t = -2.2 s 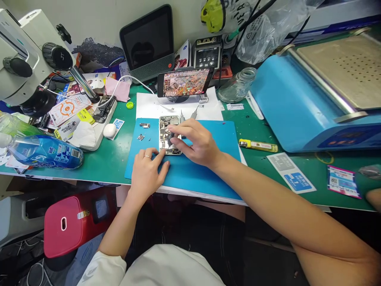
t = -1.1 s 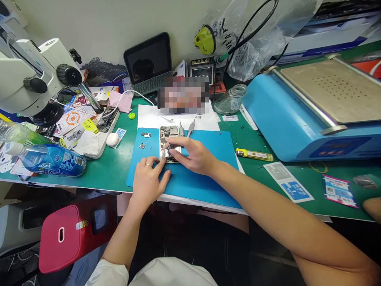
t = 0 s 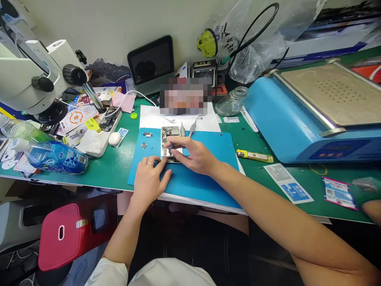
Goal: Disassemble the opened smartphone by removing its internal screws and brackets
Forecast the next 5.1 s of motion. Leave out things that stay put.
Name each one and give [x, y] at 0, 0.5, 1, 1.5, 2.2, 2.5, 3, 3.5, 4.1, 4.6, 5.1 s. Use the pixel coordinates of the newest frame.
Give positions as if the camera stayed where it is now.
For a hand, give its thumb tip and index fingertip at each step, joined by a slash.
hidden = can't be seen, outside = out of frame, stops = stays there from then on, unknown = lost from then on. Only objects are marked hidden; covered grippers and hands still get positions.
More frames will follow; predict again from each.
left hand: [170, 169]/[166, 158] [170, 169]/[167, 159] [164, 166]/[165, 161] [164, 167]/[165, 163] [168, 168]/[168, 165] [169, 168]/[168, 166] stops
right hand: [172, 151]/[165, 140] [171, 153]/[165, 143] [172, 153]/[170, 141] [172, 154]/[168, 142] [173, 152]/[174, 137] stops

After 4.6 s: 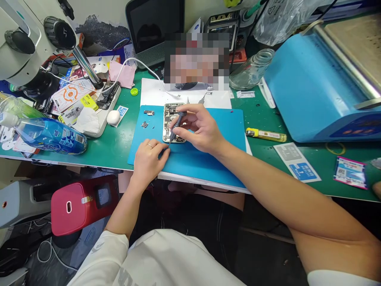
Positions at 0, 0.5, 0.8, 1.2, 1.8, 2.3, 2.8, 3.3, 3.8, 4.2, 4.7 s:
dark gray precision screwdriver: [177, 124] [178, 124] [178, 124] [178, 123] [181, 115] [173, 120] [174, 120] [173, 119] [171, 121] stops
left hand: [168, 147]/[168, 148] [168, 147]/[168, 148] [169, 147]/[168, 149] [169, 147]/[168, 148] [169, 147]/[167, 141] stops
right hand: [172, 132]/[175, 113] [172, 131]/[176, 113] [172, 132]/[175, 113] [172, 133]/[176, 113] [176, 125]/[181, 106] [171, 128]/[172, 111] [171, 128]/[171, 111] [170, 128]/[169, 111] [170, 127]/[168, 112] [171, 128]/[164, 114] [172, 125]/[165, 114]

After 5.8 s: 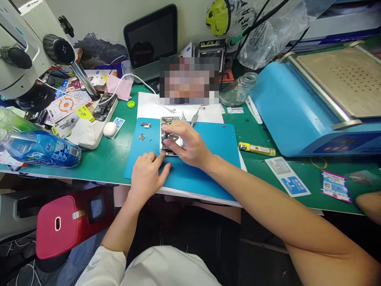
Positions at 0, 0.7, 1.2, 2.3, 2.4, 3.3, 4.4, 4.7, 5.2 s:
dark gray precision screwdriver: [166, 137] [164, 142] [165, 140] [164, 140] [165, 140] [165, 140] [177, 131] [198, 114] [201, 113]
right hand: [165, 141]/[161, 132] [165, 142]/[160, 133] [165, 142]/[161, 131] [167, 143]/[162, 131] [165, 144]/[160, 132] [168, 143]/[163, 130] [174, 138]/[174, 121] [192, 122]/[195, 96] [196, 118]/[196, 100]

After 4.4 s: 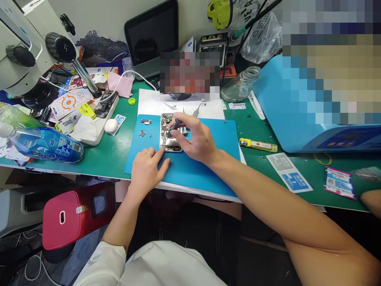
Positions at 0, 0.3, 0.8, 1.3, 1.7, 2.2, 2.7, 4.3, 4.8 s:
dark gray precision screwdriver: [175, 126] [197, 109] [200, 109] [197, 116] [197, 116] [198, 113] [183, 124] [185, 120] [183, 121]
right hand: [172, 134]/[172, 116] [191, 117]/[194, 92] [195, 114]/[195, 95] [194, 120]/[188, 110] [195, 120]/[188, 110] [194, 115]/[189, 102] [177, 131]/[178, 112] [177, 127]/[177, 110] [178, 126]/[176, 110]

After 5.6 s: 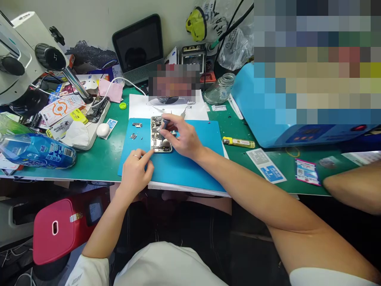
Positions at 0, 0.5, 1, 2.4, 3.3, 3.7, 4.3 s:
dark gray precision screwdriver: [164, 126] [162, 130] [162, 130] [162, 134] stops
right hand: [161, 133]/[159, 118] [159, 135]/[157, 122] [159, 136]/[157, 123] [162, 139]/[157, 127] [155, 145]/[155, 129] [156, 142]/[155, 128] [161, 138]/[156, 127]

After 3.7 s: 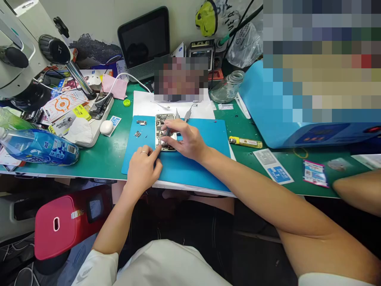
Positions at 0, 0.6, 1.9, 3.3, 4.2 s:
right hand: [162, 140]/[163, 125] [167, 136]/[164, 124] [163, 139]/[164, 125] [167, 137]/[171, 118] [165, 144]/[168, 127]

